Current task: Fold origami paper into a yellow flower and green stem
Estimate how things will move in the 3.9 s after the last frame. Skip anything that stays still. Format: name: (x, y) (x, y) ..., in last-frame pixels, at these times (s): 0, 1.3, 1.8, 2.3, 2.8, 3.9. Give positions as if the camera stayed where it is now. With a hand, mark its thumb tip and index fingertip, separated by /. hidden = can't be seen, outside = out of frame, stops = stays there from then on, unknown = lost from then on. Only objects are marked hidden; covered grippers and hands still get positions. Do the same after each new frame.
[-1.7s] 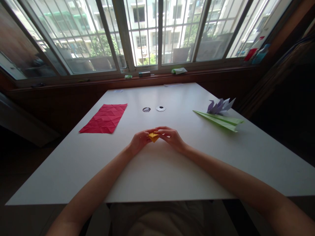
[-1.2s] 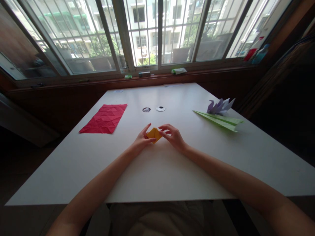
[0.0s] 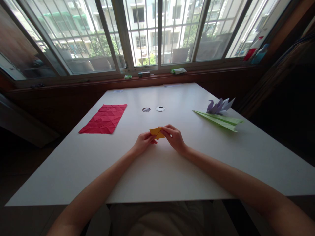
right hand: (163, 131)/(158, 128) (162, 131)/(160, 130) (161, 133)/(162, 134) (160, 133)/(160, 135) (160, 135)/(159, 136) (161, 133)/(161, 135)

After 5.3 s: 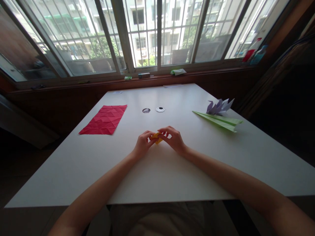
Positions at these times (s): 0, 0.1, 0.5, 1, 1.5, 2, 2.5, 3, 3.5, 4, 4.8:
left hand: (158, 139)/(158, 136) (157, 138)/(158, 136) (156, 137)/(159, 134) (156, 138)/(159, 135) (156, 138)/(158, 136) (152, 134)/(154, 133) (162, 145)/(156, 136) (160, 144)/(157, 135) (158, 141)/(155, 140) (157, 139)/(155, 140) (155, 135)/(153, 132)
right hand: (159, 135)/(158, 132) (159, 135)/(158, 134) (160, 135)/(158, 136) (160, 137)/(158, 137) (160, 137)/(158, 138) (161, 134)/(160, 136) (163, 132)/(161, 133) (164, 130)/(162, 132) (165, 130)/(163, 131) (163, 132)/(162, 130) (158, 138)/(158, 143)

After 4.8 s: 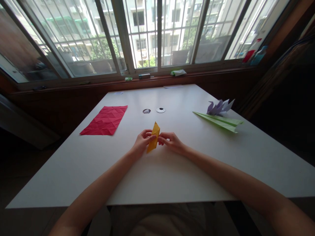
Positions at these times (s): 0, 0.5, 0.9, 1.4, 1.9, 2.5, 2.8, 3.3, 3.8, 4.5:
folded yellow origami paper: (154, 138) (156, 138) (158, 134) (158, 136) (158, 140) (159, 142) (159, 143) (156, 138) (157, 135) (153, 133)
left hand: (155, 136)/(154, 133) (156, 136)/(155, 131) (154, 135)/(156, 135) (156, 137)/(156, 138) (157, 139)/(157, 140) (159, 141)/(157, 142) (159, 141)/(158, 142) (156, 136)/(155, 138) (156, 137)/(156, 138) (154, 134)/(153, 135)
right hand: (159, 138)/(159, 144) (158, 139)/(159, 143) (160, 135)/(161, 139) (160, 137)/(159, 139) (160, 136)/(162, 140) (163, 133)/(166, 140) (163, 133)/(166, 139) (158, 137)/(162, 143) (158, 136)/(161, 141) (157, 140)/(159, 143)

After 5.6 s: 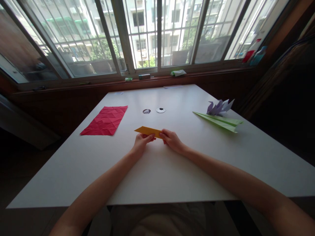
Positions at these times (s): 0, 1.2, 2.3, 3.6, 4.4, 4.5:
folded yellow origami paper: (150, 132) (151, 137) (153, 133) (156, 133) (158, 137) (158, 137)
left hand: (155, 135)/(154, 132) (150, 130)/(151, 128) (153, 132)/(157, 130) (157, 134)/(159, 131) (156, 138)/(160, 135) (156, 139)/(158, 135)
right hand: (161, 134)/(163, 139) (159, 138)/(159, 141) (160, 133)/(162, 140) (159, 137)/(158, 136) (160, 135)/(161, 137) (160, 134)/(161, 138)

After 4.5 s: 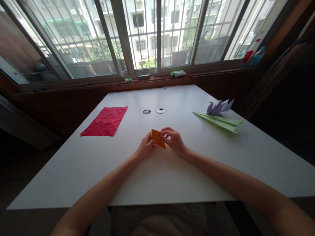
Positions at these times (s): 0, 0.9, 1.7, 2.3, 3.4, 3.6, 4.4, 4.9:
left hand: (156, 140)/(158, 136) (156, 141)/(158, 138) (156, 140)/(159, 138) (155, 139)/(158, 137) (155, 135)/(156, 137) (153, 133)/(155, 136) (150, 133)/(151, 134) (151, 135)/(150, 137)
right hand: (160, 135)/(161, 139) (159, 140)/(157, 139) (159, 138)/(157, 137) (159, 138)/(155, 137) (159, 141)/(153, 140) (158, 143)/(154, 144) (164, 134)/(164, 138) (162, 136)/(165, 141)

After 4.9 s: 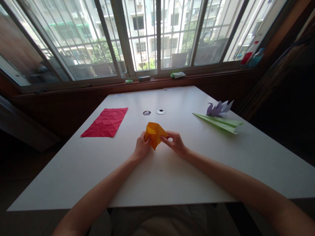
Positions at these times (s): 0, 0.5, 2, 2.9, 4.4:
folded yellow origami paper: (156, 135) (157, 135) (155, 135) (155, 134) (159, 144)
left hand: (151, 136)/(150, 138) (151, 137)/(150, 139) (149, 136)/(149, 138) (150, 135)/(149, 136) (160, 145)/(160, 132)
right hand: (161, 137)/(165, 142) (161, 136)/(162, 137) (164, 132)/(158, 129) (163, 132)/(159, 134) (161, 137)/(157, 134)

